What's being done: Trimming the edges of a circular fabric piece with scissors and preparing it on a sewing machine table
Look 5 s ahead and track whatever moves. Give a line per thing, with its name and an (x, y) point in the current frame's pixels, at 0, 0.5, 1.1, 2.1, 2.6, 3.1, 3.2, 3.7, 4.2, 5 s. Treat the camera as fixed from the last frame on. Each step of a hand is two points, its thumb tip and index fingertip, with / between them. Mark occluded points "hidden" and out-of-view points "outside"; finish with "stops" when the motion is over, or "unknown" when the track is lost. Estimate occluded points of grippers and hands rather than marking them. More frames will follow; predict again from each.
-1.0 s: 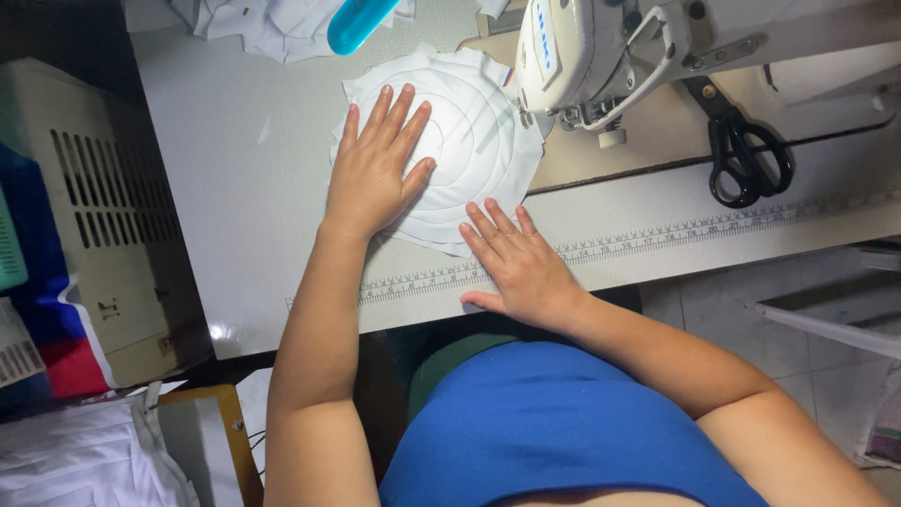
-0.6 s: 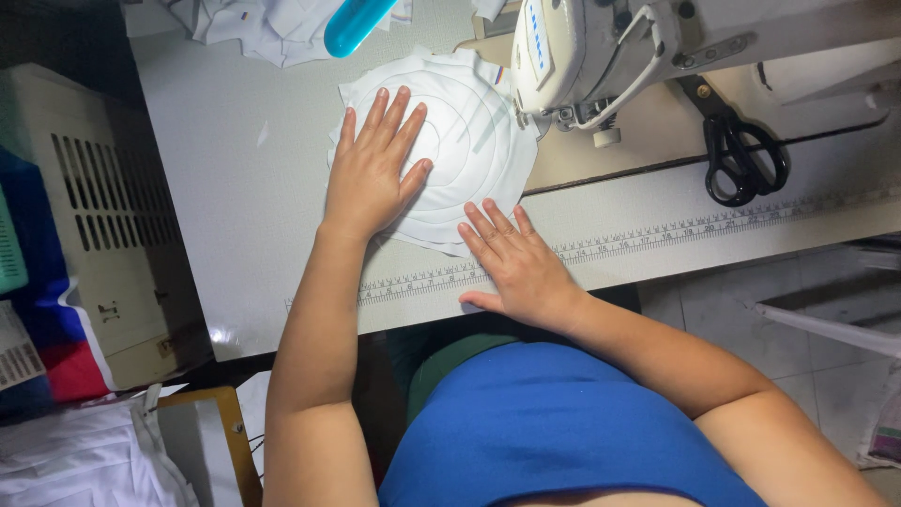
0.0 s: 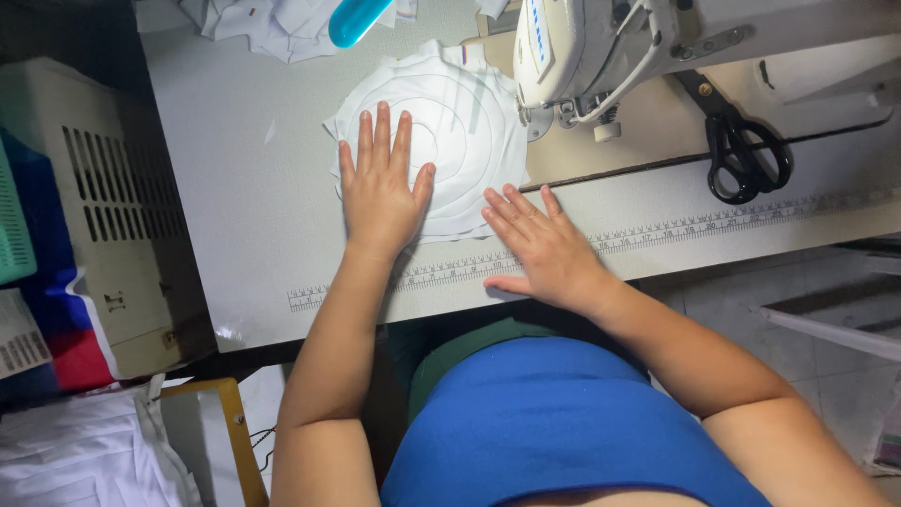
round white stitched fabric piece: (428, 142) (445, 164) (449, 167) (447, 156) (446, 154) (446, 150) (446, 149) (445, 146) (439, 146) (438, 148)
left hand: (432, 165)/(407, 116) (454, 214)/(414, 167) (497, 147)/(493, 94) (488, 130)/(477, 76) (484, 123)/(469, 70) (480, 116)/(459, 66) (479, 114)/(456, 65) (495, 144)/(498, 96) (482, 131)/(471, 80) (467, 132)/(442, 83)
right hand: (484, 286)/(483, 210) (529, 261)/(522, 197) (516, 263)/(514, 203) (495, 267)/(498, 200) (499, 258)/(502, 193) (493, 264)/(497, 196) (493, 265)/(496, 200) (506, 253)/(507, 192) (497, 269)/(496, 209) (510, 251)/(514, 186)

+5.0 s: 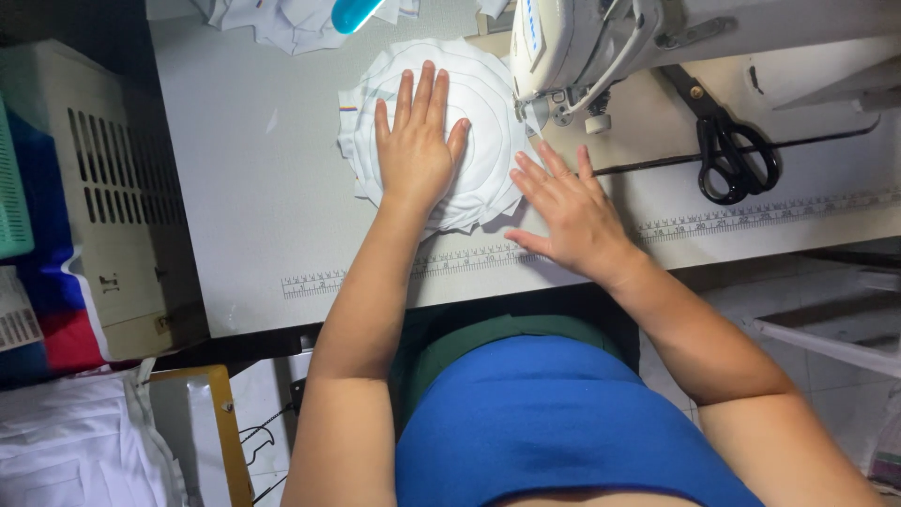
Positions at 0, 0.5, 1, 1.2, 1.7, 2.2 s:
left hand: (465, 122)/(441, 72) (456, 120)/(430, 73) (470, 139)/(462, 88) (470, 139)/(460, 87) (465, 129)/(451, 79) (460, 125)/(436, 78)
right hand: (503, 239)/(509, 175) (510, 241)/(509, 182) (510, 229)/(511, 170) (513, 222)/(516, 164) (503, 229)/(507, 165) (507, 217)/(511, 154)

